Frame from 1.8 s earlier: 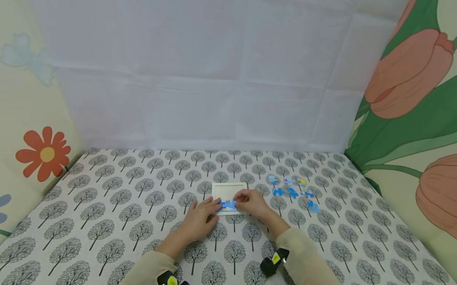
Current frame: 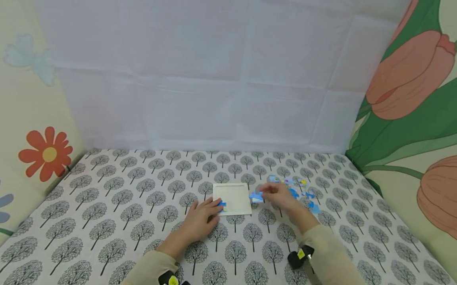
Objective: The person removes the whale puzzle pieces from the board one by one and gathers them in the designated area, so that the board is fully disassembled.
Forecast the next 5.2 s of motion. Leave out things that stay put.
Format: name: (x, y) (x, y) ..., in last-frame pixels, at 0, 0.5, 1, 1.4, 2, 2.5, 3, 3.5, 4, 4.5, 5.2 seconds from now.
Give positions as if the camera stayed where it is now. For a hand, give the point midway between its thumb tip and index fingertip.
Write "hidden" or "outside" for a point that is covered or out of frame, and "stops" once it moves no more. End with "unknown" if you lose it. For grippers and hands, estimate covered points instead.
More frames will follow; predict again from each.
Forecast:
blue puzzle edge piece: (256, 196) (272, 195) (286, 196) (294, 198) (299, 202) (298, 205) stops
right hand: (245, 191) (261, 191) (275, 191) (282, 193) (286, 198) (286, 200) (285, 201) (285, 201) (285, 200) (286, 196) (275, 185)

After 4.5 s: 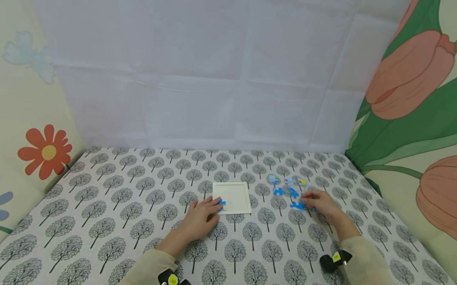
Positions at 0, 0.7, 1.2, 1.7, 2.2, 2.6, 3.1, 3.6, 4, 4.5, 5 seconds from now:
right hand: (285, 196) (274, 184) (250, 180) (225, 188) (213, 196) (211, 199) stops

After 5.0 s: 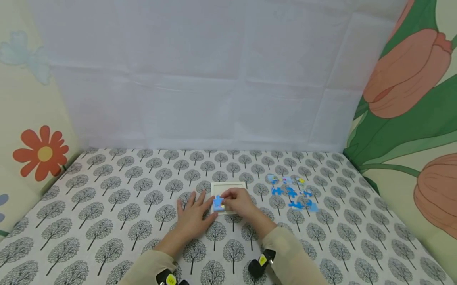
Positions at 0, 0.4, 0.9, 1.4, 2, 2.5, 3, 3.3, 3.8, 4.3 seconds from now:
blue puzzle corner piece: (218, 202) (225, 198) (242, 194) (259, 190) (275, 193) (279, 196) (280, 200) (281, 202) (280, 202) hidden
right hand: (207, 199) (214, 194) (231, 191) (247, 188) (262, 190) (267, 194) (268, 196) stops

